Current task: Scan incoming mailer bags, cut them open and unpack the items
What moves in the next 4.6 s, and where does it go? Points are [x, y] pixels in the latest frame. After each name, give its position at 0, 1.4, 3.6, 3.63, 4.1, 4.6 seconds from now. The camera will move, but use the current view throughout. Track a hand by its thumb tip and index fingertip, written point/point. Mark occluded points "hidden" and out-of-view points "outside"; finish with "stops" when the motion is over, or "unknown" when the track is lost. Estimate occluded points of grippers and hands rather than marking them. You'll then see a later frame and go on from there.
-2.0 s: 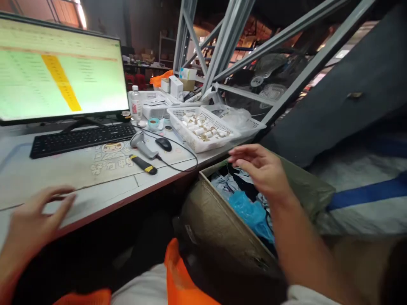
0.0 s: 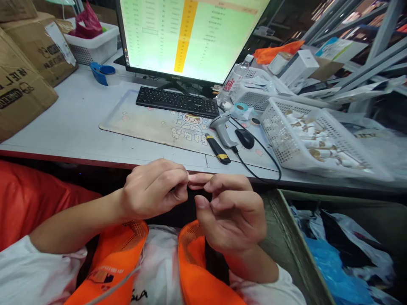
right hand: [196, 196]/[213, 208] [190, 208]/[206, 226] [204, 173]/[218, 165] [204, 173]/[219, 165] [221, 163]/[231, 159] [223, 130]/[230, 127]

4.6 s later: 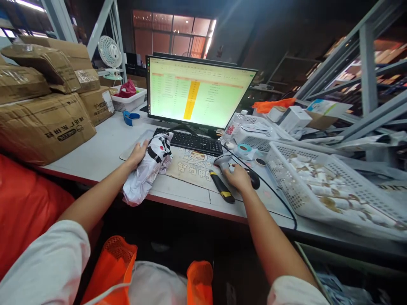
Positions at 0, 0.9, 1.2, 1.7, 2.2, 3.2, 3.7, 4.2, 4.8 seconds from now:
gray barcode scanner: [226, 164] [179, 167] [177, 159] [223, 157] [224, 163] stops
black and yellow utility knife: [222, 188] [222, 188] [222, 188] [222, 188] [222, 188] [222, 188] [222, 188] [222, 188] [214, 178]
left hand: [148, 139]/[148, 145] [146, 157]/[141, 157] [147, 158]/[142, 153] [147, 159]/[143, 153] [148, 160]/[144, 154] [144, 158]/[143, 152] [145, 157]/[143, 152] unknown
right hand: [225, 169]/[232, 166] [186, 181]/[189, 181] [182, 170]/[185, 172] [224, 162]/[231, 162] [204, 155]/[206, 149] [200, 153]/[199, 152] [211, 162]/[208, 159] [199, 152]/[201, 152] [218, 184]/[218, 177]

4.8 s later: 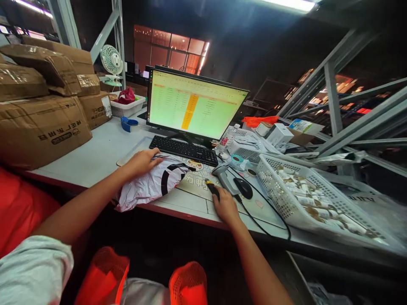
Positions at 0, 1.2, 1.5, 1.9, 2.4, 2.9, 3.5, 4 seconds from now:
black and yellow utility knife: [213, 189] [187, 182] [207, 183] [209, 193] stops
white mailer bag with black lettering: [151, 182] [144, 189] [137, 188] [137, 193] stops
left hand: [161, 158]/[159, 156] [147, 169]/[150, 173] [140, 170]/[142, 169] [151, 177]/[149, 171] [145, 168]/[144, 167] [146, 175]/[145, 175] stops
right hand: [215, 194]/[214, 187] [194, 191]/[186, 184] [212, 187]/[210, 181] [161, 196]/[156, 184] [152, 196]/[148, 180] [153, 195]/[149, 185] [154, 187]/[152, 178] [155, 185]/[153, 187]

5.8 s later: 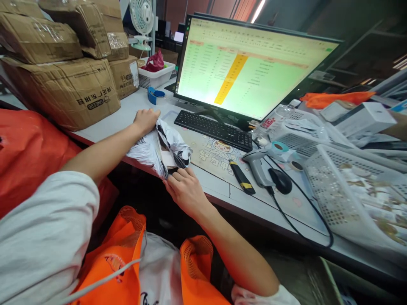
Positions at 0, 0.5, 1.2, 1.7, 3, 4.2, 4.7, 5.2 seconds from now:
white mailer bag with black lettering: [159, 148] [167, 153] [164, 169] [168, 156] [165, 161] hidden hidden hidden
cream and white pouch with garment: [168, 158] [168, 158] [188, 150] [190, 150] [187, 164] [235, 148] [213, 153] [201, 158]
right hand: [164, 180]/[169, 188] [184, 183]/[186, 183] [195, 153]/[200, 153] [198, 153]/[203, 140] [191, 155]/[189, 158] unknown

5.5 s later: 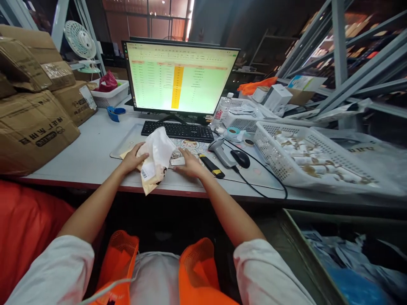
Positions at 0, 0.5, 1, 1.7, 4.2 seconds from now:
cream and white pouch with garment: [153, 158] [153, 161] [159, 167] [151, 164] hidden
left hand: [149, 154]/[146, 144] [157, 161]/[150, 138] [161, 165]/[151, 150] [178, 190]/[170, 163] unknown
right hand: [175, 168]/[179, 149] [163, 148]/[160, 149] unknown

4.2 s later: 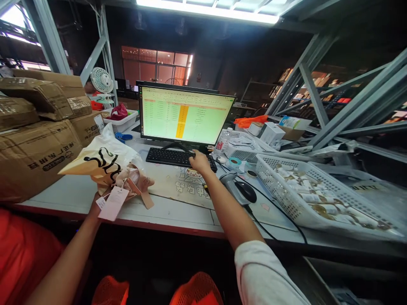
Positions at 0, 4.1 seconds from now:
right hand: [192, 158]/[194, 151] [223, 187]/[232, 182]

